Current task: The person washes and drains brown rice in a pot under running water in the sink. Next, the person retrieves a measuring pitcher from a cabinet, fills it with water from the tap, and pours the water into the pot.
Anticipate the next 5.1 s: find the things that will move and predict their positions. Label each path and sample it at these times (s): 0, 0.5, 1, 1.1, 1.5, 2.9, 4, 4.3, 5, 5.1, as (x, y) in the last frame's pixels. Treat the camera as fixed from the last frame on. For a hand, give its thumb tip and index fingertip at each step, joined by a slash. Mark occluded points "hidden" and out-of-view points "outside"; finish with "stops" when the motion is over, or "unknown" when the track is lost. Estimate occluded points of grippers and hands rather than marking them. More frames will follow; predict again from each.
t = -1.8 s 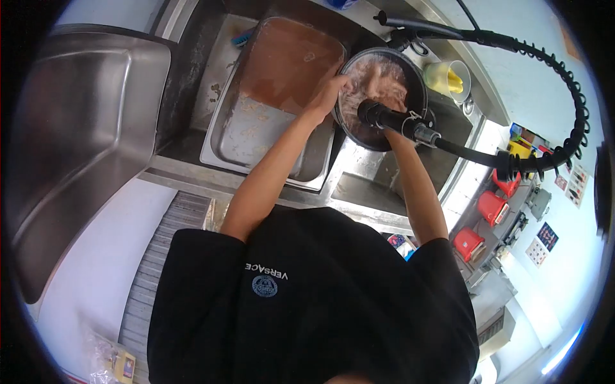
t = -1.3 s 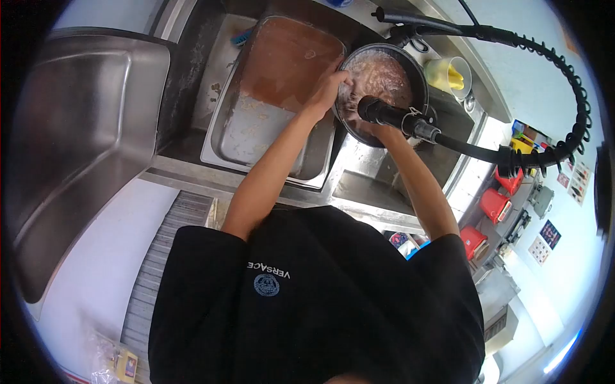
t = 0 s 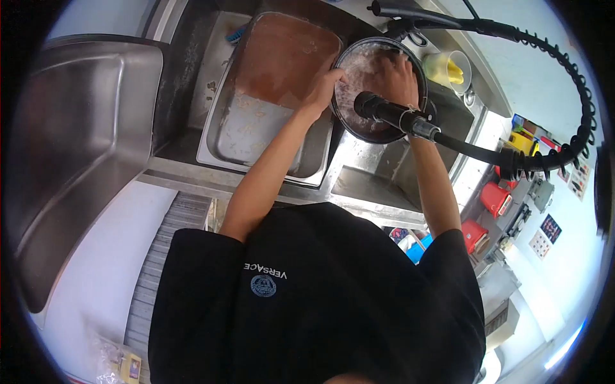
black pot of brown rice: (379, 90) (378, 93) (380, 94) (380, 94) (379, 93) (232, 143) (232, 158) (232, 155) (238, 148) (239, 149)
left hand: (345, 78)/(344, 60) (345, 79)/(346, 64) (347, 78)/(346, 62) (347, 78)/(347, 64) (346, 74)/(346, 62) (188, 182)/(193, 160) (202, 201)/(200, 180) (203, 198)/(187, 172) (212, 196)/(179, 163) (214, 195)/(179, 161)
right hand: (378, 75)/(382, 57) (360, 80)/(369, 73) (355, 118)/(360, 100) (357, 116)/(359, 96) (362, 112)/(363, 91) (292, 83)/(276, 77) (262, 94)/(252, 93) (267, 97)/(255, 94) (278, 98)/(267, 92) (280, 99)/(269, 93)

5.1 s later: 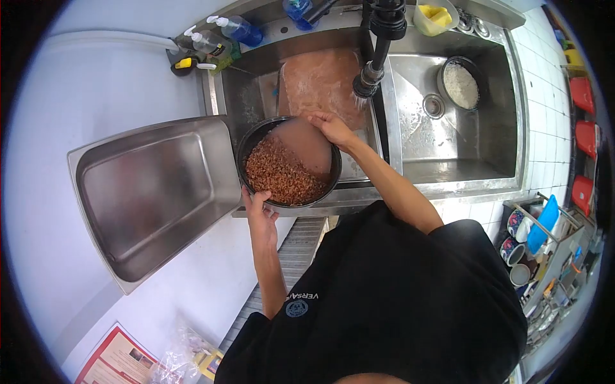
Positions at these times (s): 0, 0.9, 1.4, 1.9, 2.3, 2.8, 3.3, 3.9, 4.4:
left hand: (267, 194)/(249, 183) (270, 192)/(249, 181) (272, 191)/(247, 182) (273, 189)/(245, 181) (276, 188)/(246, 180) (279, 186)/(248, 178) (282, 184)/(250, 177) (286, 182)/(248, 175) (288, 181)/(252, 172)
right hand: (309, 119)/(302, 118) (317, 108)/(310, 112) (312, 113)/(305, 120) (310, 114)/(305, 122) (312, 116)/(308, 124) (313, 116)/(310, 123) (315, 116)/(309, 124) stops

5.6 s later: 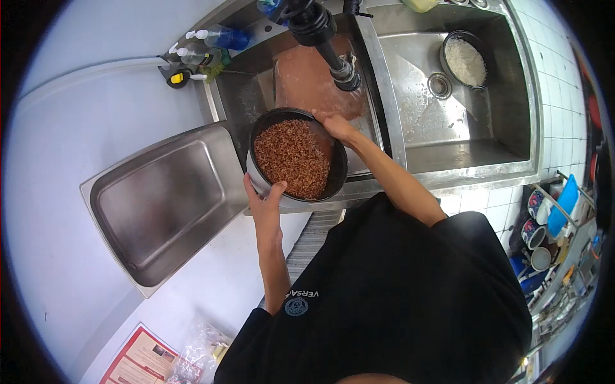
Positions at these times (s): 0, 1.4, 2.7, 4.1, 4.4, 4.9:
black pot of brown rice: (297, 156) (299, 155) (311, 188) (455, 134) (444, 109) (423, 116)
left hand: (283, 183)/(251, 176) (287, 180)/(253, 172) (292, 230)/(292, 205) (427, 155)/(424, 140) (427, 146)/(418, 134) (434, 139)/(429, 142)
right hand: (313, 112)/(307, 121) (317, 112)/(310, 124) (269, 166)/(266, 157) (498, 137)/(500, 142) (470, 115)/(474, 120) (449, 123)/(451, 124)

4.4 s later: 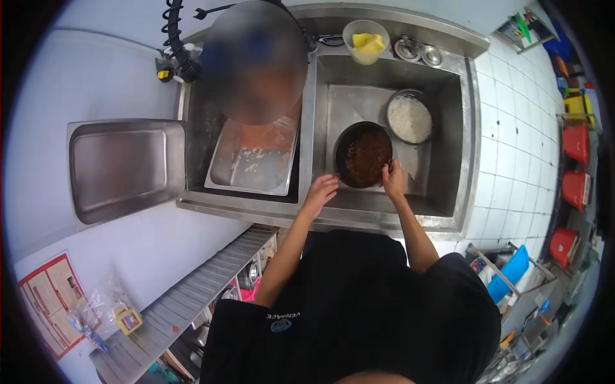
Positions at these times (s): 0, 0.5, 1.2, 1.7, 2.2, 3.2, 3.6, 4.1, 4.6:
black pot of brown rice: (363, 155) (355, 163) (346, 170) stops
clear plastic measuring pitcher: hidden hidden hidden hidden hidden (230, 350) (231, 338) (230, 329) (230, 330)
frosted glass cabinet door: hidden (254, 321) (254, 321) (254, 321) (254, 321) (254, 332) (263, 339) (257, 345) (255, 349)
black faucet lever: (301, 60) (301, 60) (301, 60) (300, 57) (283, 87) stops
left hand: (331, 183)/(329, 172) (338, 177)/(332, 178) (266, 113)/(275, 110) (252, 131)/(253, 128) (249, 164)/(232, 153) (243, 351)/(243, 360) (272, 365)/(272, 366) stops
right hand: (385, 163)/(388, 168) (377, 172)/(380, 174) (269, 100)/(271, 102) (310, 56)/(307, 47) (307, 96)/(315, 88) (240, 331)/(240, 326) (227, 323)/(231, 320) (226, 314)/(231, 310) (227, 317)/(228, 310)

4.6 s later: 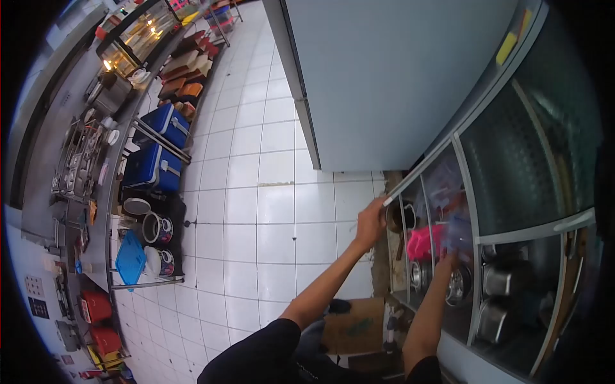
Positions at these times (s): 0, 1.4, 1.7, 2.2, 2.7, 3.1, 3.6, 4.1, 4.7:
clear plastic measuring pitcher: (457, 233) (451, 232) (444, 234) (374, 340) outside outside outside outside outside
frosted glass cabinet door: (416, 175) (417, 174) (418, 173) (423, 188) (424, 204) (419, 218) stops
left hand: (383, 208)/(388, 195) (387, 210)/(390, 197) (386, 212)/(390, 199) (429, 241)/(426, 228) (431, 273)/(438, 264) outside outside outside outside
right hand: (458, 246)/(455, 249) (454, 254)/(457, 254) (455, 254)/(456, 254) (387, 342)/(392, 339) outside outside outside outside outside

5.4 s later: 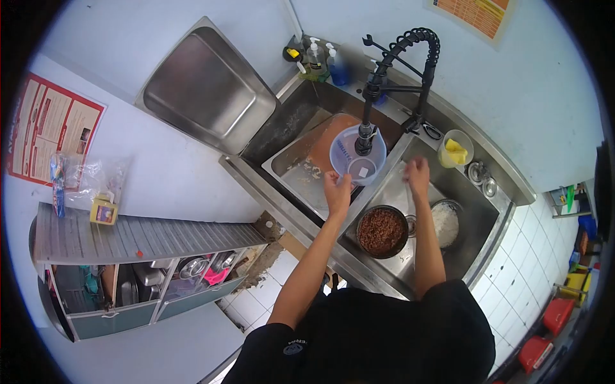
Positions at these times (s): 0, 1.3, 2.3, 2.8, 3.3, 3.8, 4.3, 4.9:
clear plastic measuring pitcher: (357, 156) (367, 161) (364, 155) (367, 160) (372, 146) (369, 150) stops
left hand: (347, 173)/(340, 174) (378, 217)/(377, 206) (345, 339)/(344, 338) (324, 323)/(324, 322) stops
right hand: (412, 161)/(411, 159) (363, 168)/(370, 163) (388, 151)/(391, 140) (392, 156)/(393, 145) (394, 144)/(400, 148) (391, 148)/(397, 154) stops

